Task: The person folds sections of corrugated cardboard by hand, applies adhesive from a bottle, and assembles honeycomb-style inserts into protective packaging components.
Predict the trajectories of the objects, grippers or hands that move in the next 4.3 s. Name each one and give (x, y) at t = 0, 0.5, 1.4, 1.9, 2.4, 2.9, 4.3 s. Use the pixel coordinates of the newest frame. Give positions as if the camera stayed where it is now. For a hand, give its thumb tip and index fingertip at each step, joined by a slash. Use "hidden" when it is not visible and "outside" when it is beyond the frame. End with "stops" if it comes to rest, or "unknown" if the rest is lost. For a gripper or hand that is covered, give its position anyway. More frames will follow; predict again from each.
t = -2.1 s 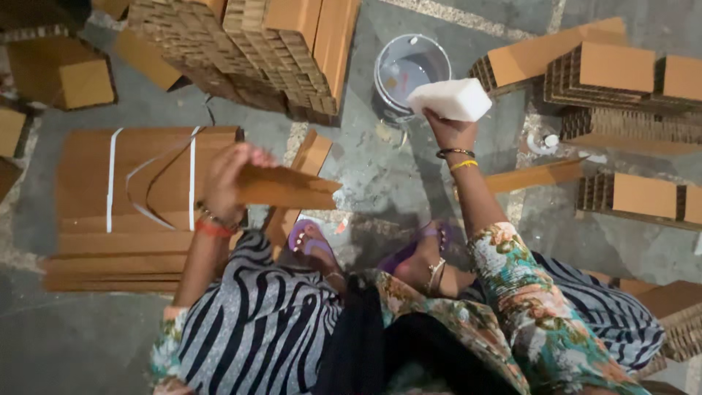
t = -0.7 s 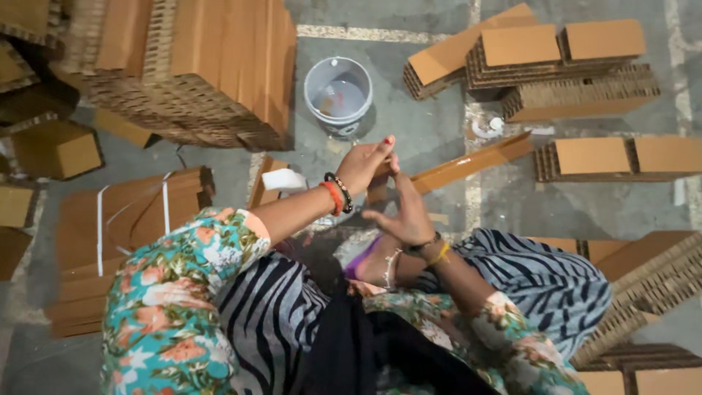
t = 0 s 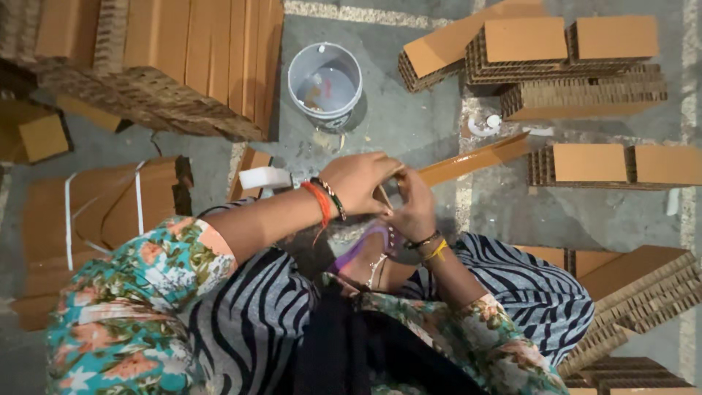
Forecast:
brown angled cardboard strip: (388, 193) (396, 188) (410, 177) (430, 169) (429, 166) (420, 152) (443, 124)
left hand: (386, 214)/(394, 171) (393, 203)/(393, 181) (402, 197)/(412, 165) (413, 184)/(421, 152) (402, 188)/(414, 156) (399, 181)/(400, 149) (385, 193)/(387, 164)
right hand: (371, 205)/(393, 170) (390, 200)/(397, 182) (399, 189)/(411, 164) (413, 182)/(423, 169) (413, 184)/(420, 172) (395, 186)/(403, 167) (383, 201)/(389, 175)

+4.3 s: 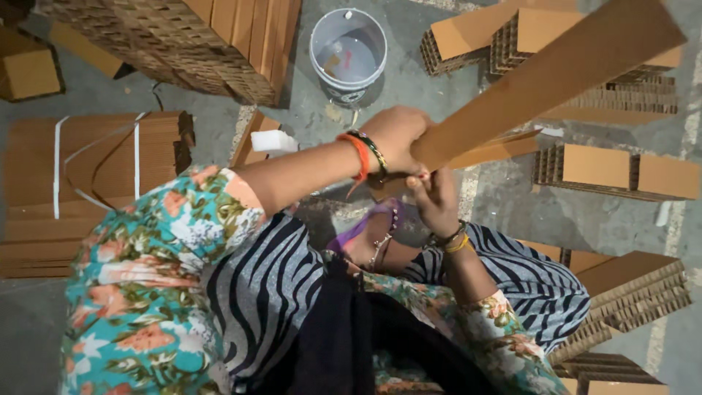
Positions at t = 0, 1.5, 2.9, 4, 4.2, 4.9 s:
brown angled cardboard strip: (494, 110) (482, 74) (426, 110) (460, 70) stops
brown angled cardboard strip: (491, 151) (491, 151) (491, 151) (429, 141) (433, 151) (464, 133)
left hand: (423, 173)/(428, 143) (438, 148)/(431, 127) (375, 162)/(379, 141) (389, 163)/(419, 114) (424, 183)/(449, 143) (433, 164)/(446, 132)
right hand: (412, 181)/(422, 157) (417, 166)/(421, 153) (362, 155)/(365, 151) (421, 171)/(441, 132) (419, 175)/(450, 142) (423, 169)/(447, 136)

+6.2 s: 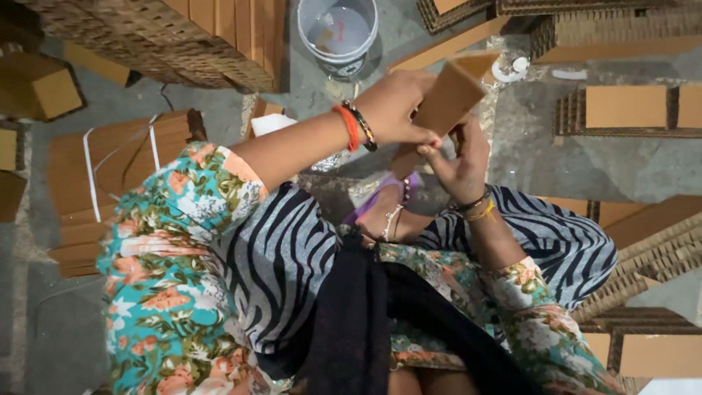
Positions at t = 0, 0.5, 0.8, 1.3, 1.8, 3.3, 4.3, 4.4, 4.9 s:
brown angled cardboard strip: (441, 108) (457, 98) (448, 74) (484, 83) (465, 31) outside (444, 49) (429, 22) (380, 4)
left hand: (436, 142)/(448, 99) (449, 123)/(447, 88) (432, 134)/(442, 90) (452, 131)/(445, 112) (432, 131)/(444, 86) (438, 115)/(445, 99) (429, 121)/(429, 104) (436, 102)/(439, 83) (421, 116)/(433, 79)
right hand: (421, 147)/(444, 122) (433, 138)/(454, 103) (414, 143)/(433, 105) (438, 136)/(443, 120) (417, 145)/(436, 108) (429, 124)/(432, 112) (421, 129)/(425, 114) (413, 132)/(423, 106) (411, 131)/(422, 107)

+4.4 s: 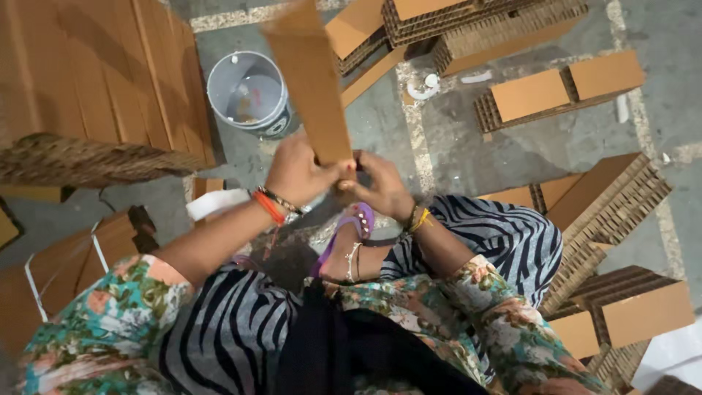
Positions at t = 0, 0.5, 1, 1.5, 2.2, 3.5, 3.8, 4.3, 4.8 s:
brown angled cardboard strip: (318, 99) (267, 97) (265, 87) (114, 135) (174, 105) (384, 112) (334, 156) (338, 171) (326, 162)
honeycomb cardboard block assembly: (564, 90) (564, 90) (564, 90) (560, 76) (479, 114) (353, 165) (341, 181) hidden hidden
left hand: (349, 164)/(346, 146) (337, 181)/(338, 146) (335, 173)/(335, 147) (131, 135)/(110, 111) (264, 149)/(259, 121) (285, 169)/(271, 138) (299, 166)/(298, 156) (314, 185)/(314, 172) (321, 187)/(315, 151)
right hand: (344, 186)/(347, 161) (341, 186)/(345, 162) (353, 198)/(338, 163) (494, 114)/(498, 79) (436, 138)/(439, 91) (387, 180)/(379, 140) (361, 216)/(350, 194) (360, 194)/(351, 172) (349, 182)/(338, 167)

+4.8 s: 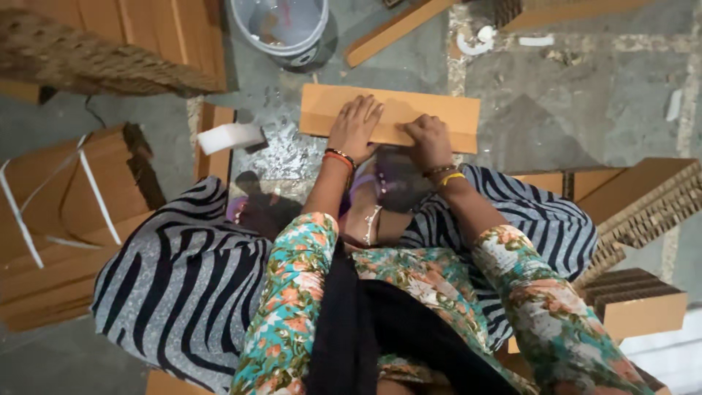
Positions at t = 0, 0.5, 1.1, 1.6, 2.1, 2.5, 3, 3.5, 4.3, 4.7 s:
brown angled cardboard strip: (397, 31) (397, 31) (397, 31) (397, 31) (397, 31) (419, 37) (451, 87) (376, 103) (412, 103) (401, 111)
brown angled cardboard strip: (391, 118) (385, 121) (385, 114) (388, 129) (384, 134) (387, 135) (397, 141) (396, 143) (376, 136) (374, 133)
left hand: (375, 143)/(380, 103) (366, 135)/(380, 94) (375, 141)/(381, 93) (381, 149)/(384, 106) (374, 137)/(385, 109) (380, 150)/(389, 113) (386, 124)/(372, 100) (394, 118)/(380, 98) (289, 99)/(289, 97) (306, 122)/(305, 127)
right hand: (405, 145)/(400, 127) (403, 143)/(397, 132) (394, 142)/(401, 90) (398, 154)/(403, 109) (385, 82)/(385, 72) (375, 61)/(376, 63) (493, 116)/(500, 106) (417, 139)/(417, 114) (420, 139)/(438, 109) (402, 137)/(413, 106)

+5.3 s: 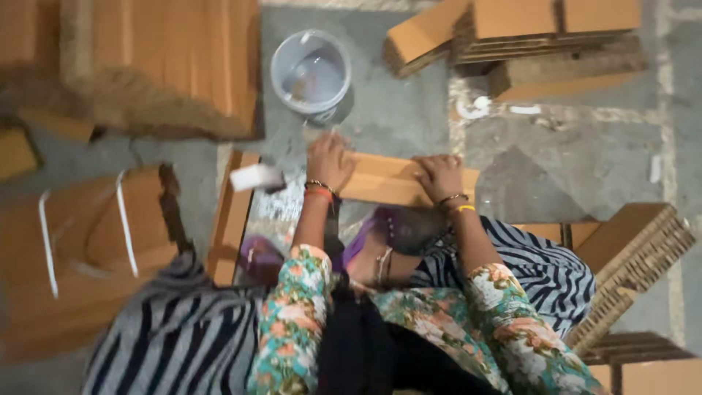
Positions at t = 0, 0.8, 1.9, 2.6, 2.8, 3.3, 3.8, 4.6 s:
brown angled cardboard strip: (391, 190) (395, 192) (394, 188) (404, 184) (403, 184) (400, 184) (399, 185) (393, 190)
left hand: (354, 159)/(344, 139) (362, 162)/(365, 149) (368, 189)/(369, 152) (317, 149)/(319, 135) (300, 151)/(323, 140) (298, 149)/(323, 144) (302, 147)/(324, 145) (338, 158)/(327, 150)
right hand: (418, 177)/(417, 161) (416, 180)/(418, 158) (413, 192)/(417, 156) (510, 145)/(485, 141) (501, 149)/(474, 152) (495, 150)/(476, 153) (490, 150)/(474, 153) (446, 174)/(459, 149)

